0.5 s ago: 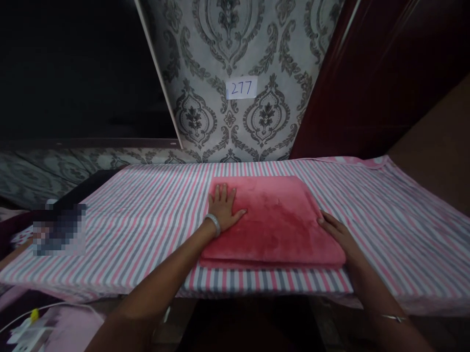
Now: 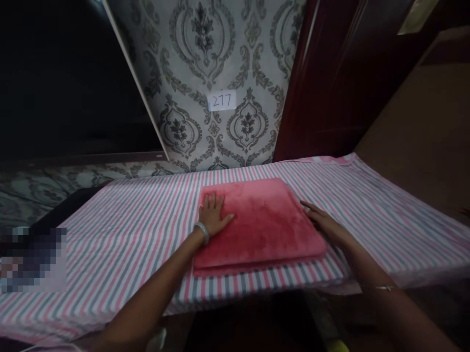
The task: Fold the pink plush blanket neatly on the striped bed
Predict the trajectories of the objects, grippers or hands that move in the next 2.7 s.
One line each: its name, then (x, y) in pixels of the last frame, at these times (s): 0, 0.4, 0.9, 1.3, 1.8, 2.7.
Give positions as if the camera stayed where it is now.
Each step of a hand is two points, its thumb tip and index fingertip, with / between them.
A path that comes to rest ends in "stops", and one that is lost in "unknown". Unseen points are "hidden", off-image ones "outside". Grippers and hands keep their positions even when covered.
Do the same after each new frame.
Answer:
pink plush blanket: (256, 225) (256, 225) (256, 225) (256, 225) (251, 226) (279, 220)
left hand: (233, 214)/(222, 197) (234, 201)/(221, 188) (232, 203)/(220, 190) (223, 198)/(213, 187) (211, 222)/(204, 219) (223, 194)/(221, 191)
right hand: (302, 206)/(298, 200) (265, 186)/(265, 181) (267, 189)/(267, 183) (272, 187)/(274, 179) (291, 200)/(289, 205) (319, 200)/(305, 194)

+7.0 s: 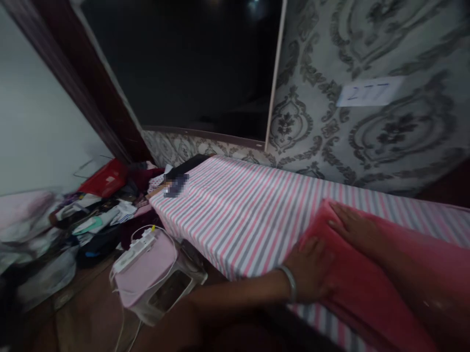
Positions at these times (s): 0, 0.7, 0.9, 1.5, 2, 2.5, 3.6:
pink plush blanket: (389, 284) (406, 281) (411, 283) (348, 235) (314, 239) (312, 231) (312, 231)
left hand: (340, 290)/(332, 253) (319, 224)/(306, 212) (332, 218)/(314, 208) (292, 193)/(285, 171) (297, 197)/(296, 182) (392, 239)/(394, 220) (339, 301)/(367, 273)
right hand: (326, 220)/(325, 204) outside outside outside (418, 281)/(414, 263) (408, 293)/(421, 269) (419, 297)/(422, 274)

